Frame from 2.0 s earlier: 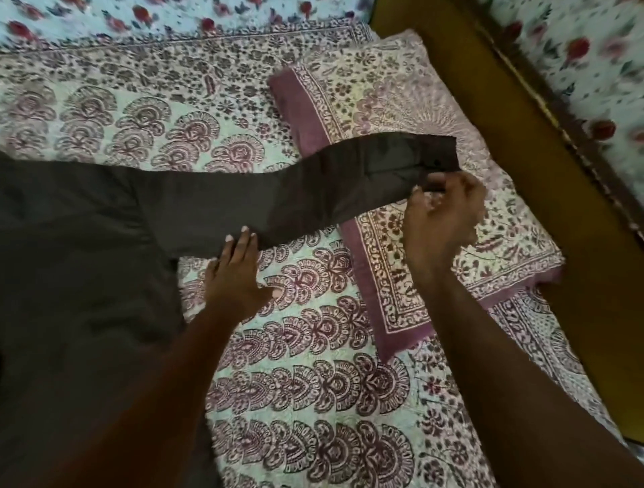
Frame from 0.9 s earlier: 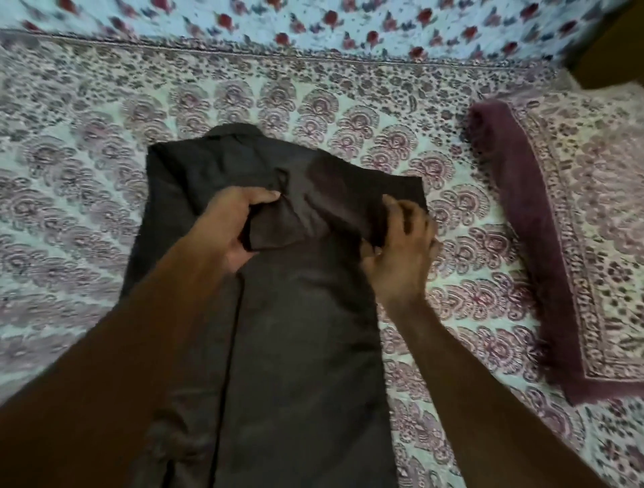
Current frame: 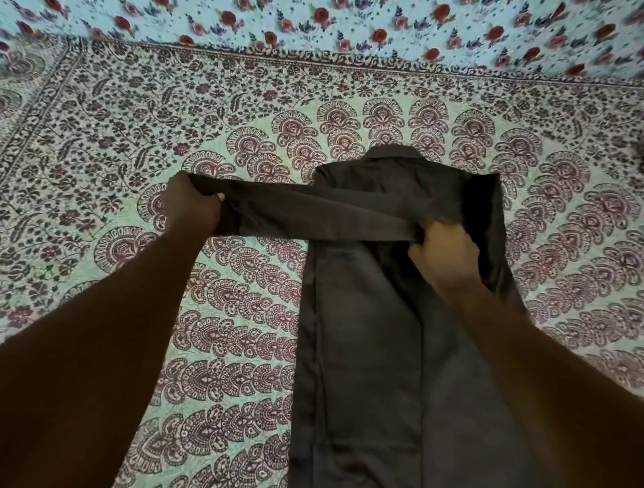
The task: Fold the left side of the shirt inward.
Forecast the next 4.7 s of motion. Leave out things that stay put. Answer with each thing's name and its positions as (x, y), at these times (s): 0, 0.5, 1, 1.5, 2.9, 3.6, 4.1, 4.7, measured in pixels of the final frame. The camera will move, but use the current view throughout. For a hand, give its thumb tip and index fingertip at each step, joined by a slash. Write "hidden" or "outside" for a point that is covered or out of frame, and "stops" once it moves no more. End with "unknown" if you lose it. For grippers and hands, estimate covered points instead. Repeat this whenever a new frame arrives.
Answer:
dark brown long-sleeved shirt: (402, 317) (393, 326) (395, 346) (434, 371) (438, 435) (419, 434) (431, 421) (433, 395)
left hand: (222, 198)/(196, 187) (307, 246)/(303, 215) (319, 277)/(318, 236) (542, 477)/(542, 459) outside outside outside (489, 346)/(477, 329)
right hand: (417, 245)/(426, 237) (381, 258)/(390, 242) (451, 307)/(461, 279) (585, 461)/(565, 456) outside outside outside/(519, 466) outside/(520, 464)

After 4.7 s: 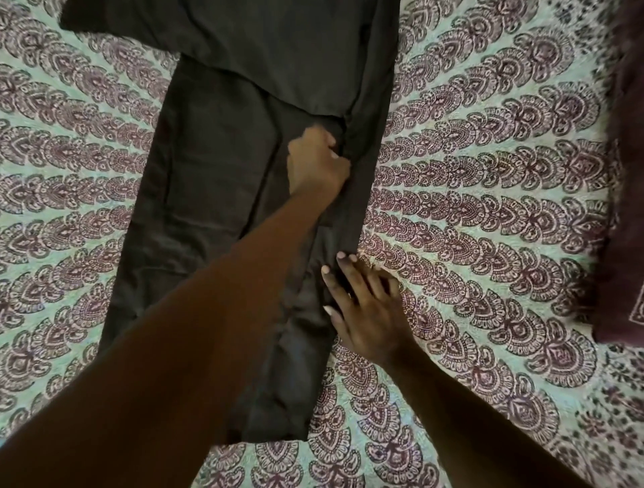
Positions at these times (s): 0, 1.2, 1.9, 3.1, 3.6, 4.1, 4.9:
dark brown long-sleeved shirt: (262, 191) (257, 206) (253, 206) (247, 192) (254, 180) (284, 170) (261, 160)
left hand: (331, 161)/(329, 148) (320, 377)/(314, 321) (284, 432)/(290, 392) (333, 254)/(331, 203) (333, 170)/(335, 157) (335, 36)/(330, 13) (363, 153)/(357, 111)
right hand: (330, 300)/(332, 264) (331, 268)/(323, 221) (330, 291)/(321, 252) (375, 83)/(376, 44) (377, 107)/(388, 76) (380, 107)/(391, 74) (378, 76)/(381, 43)

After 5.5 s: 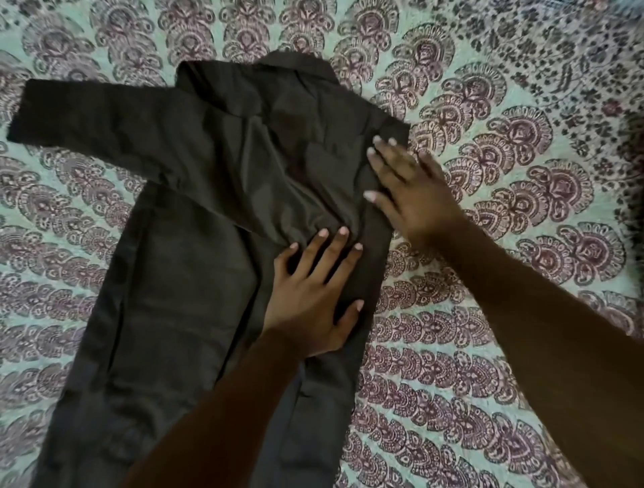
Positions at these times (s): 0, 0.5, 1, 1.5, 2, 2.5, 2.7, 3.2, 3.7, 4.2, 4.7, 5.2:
dark brown long-sleeved shirt: (236, 272) (229, 294) (228, 315) (227, 338) (231, 343) (239, 322) (239, 322) (270, 270) (264, 258) (205, 333) (218, 355) (224, 379)
left hand: (356, 298)/(350, 244) (339, 399)/(343, 335) outside outside outside (200, 437)/(210, 391) (177, 317)/(176, 268) (98, 163)/(77, 122) (42, 99)/(47, 89) (190, 310)/(204, 240) outside outside
right hand: (369, 193)/(373, 154) (363, 285)/(369, 244) outside/(297, 468) outside outside (255, 483)/(282, 427) (246, 358)/(284, 311) (218, 226)/(260, 207) (242, 217)/(259, 215) (281, 229)/(237, 236) outside/(298, 473) outside

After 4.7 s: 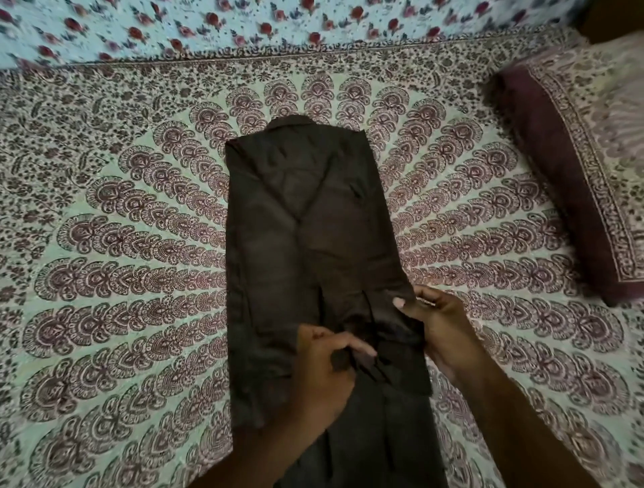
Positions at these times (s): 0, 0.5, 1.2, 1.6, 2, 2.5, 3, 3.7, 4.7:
dark brown long-sleeved shirt: (317, 287) (322, 313) (319, 301) (320, 301) (312, 286) (307, 260) (308, 259) (307, 251) (300, 243)
left hand: (353, 367)/(379, 347) (344, 433)/(364, 418) (339, 456)/(348, 442) (343, 386)/(338, 381) (352, 274)/(347, 243) (341, 277)/(335, 254) (338, 280)/(333, 255) (343, 260)/(334, 243) (339, 166)/(338, 169)
right hand: (395, 306)/(393, 296) (395, 384)/(402, 365) (400, 437)/(406, 426) (391, 394)/(400, 381) (376, 248)/(387, 231) (353, 142)/(363, 148) (356, 154)/(367, 143) (362, 154)/(377, 146) (367, 157)/(365, 164)

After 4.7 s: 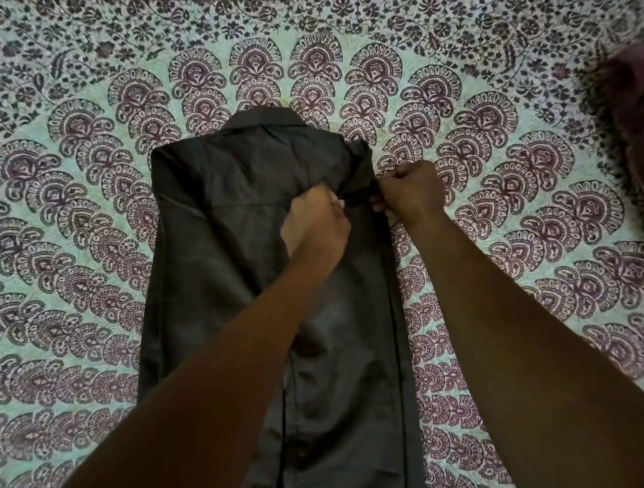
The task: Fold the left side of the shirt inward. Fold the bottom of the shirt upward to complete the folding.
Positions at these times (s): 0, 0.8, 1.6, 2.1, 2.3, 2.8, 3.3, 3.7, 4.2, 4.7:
dark brown long-sleeved shirt: (272, 297) (272, 293) (272, 292) (278, 290) (276, 292) (278, 326) (280, 376) (279, 413) (276, 485) outside
left hand: (334, 200)/(333, 202) (332, 212)/(330, 193) (333, 196)/(335, 181) (353, 186)/(363, 165) (354, 188)/(362, 159) (348, 307)/(354, 232) (328, 397)/(342, 299) (337, 473)/(337, 400) outside outside
right hand: (381, 181)/(376, 193) (358, 150)/(378, 141) (352, 161)/(385, 155) (379, 198)/(382, 196) (381, 230)/(381, 214) (383, 348)/(367, 327) (356, 449)/(357, 408) outside outside outside

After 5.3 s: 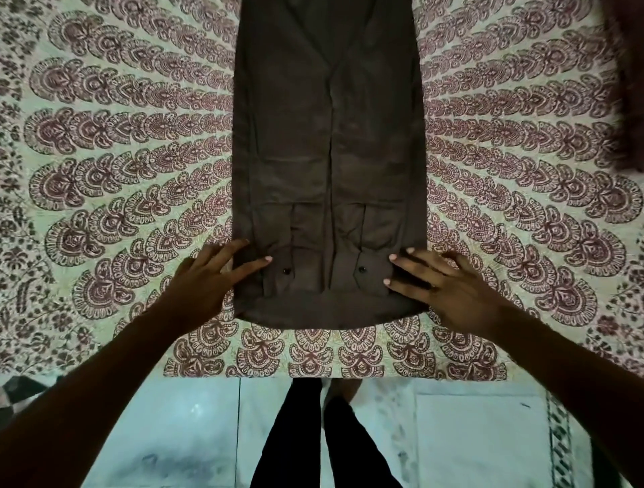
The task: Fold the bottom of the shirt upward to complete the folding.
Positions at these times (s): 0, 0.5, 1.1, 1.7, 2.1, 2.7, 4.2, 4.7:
dark brown long-sleeved shirt: (330, 146) (326, 130) (329, 74) (328, 64) (329, 68) (329, 61) outside outside
left hand: (215, 286)/(265, 257) (256, 252)/(273, 239) (253, 116)/(256, 134) (312, 138)/(304, 98) (313, 141)/(293, 95) (256, 210)/(258, 177) outside outside
right hand: (452, 307)/(393, 278) (411, 270)/(381, 251) (398, 108)/(394, 100) (327, 136)/(327, 107) (363, 113)/(390, 80) (390, 198)/(384, 161) outside outside

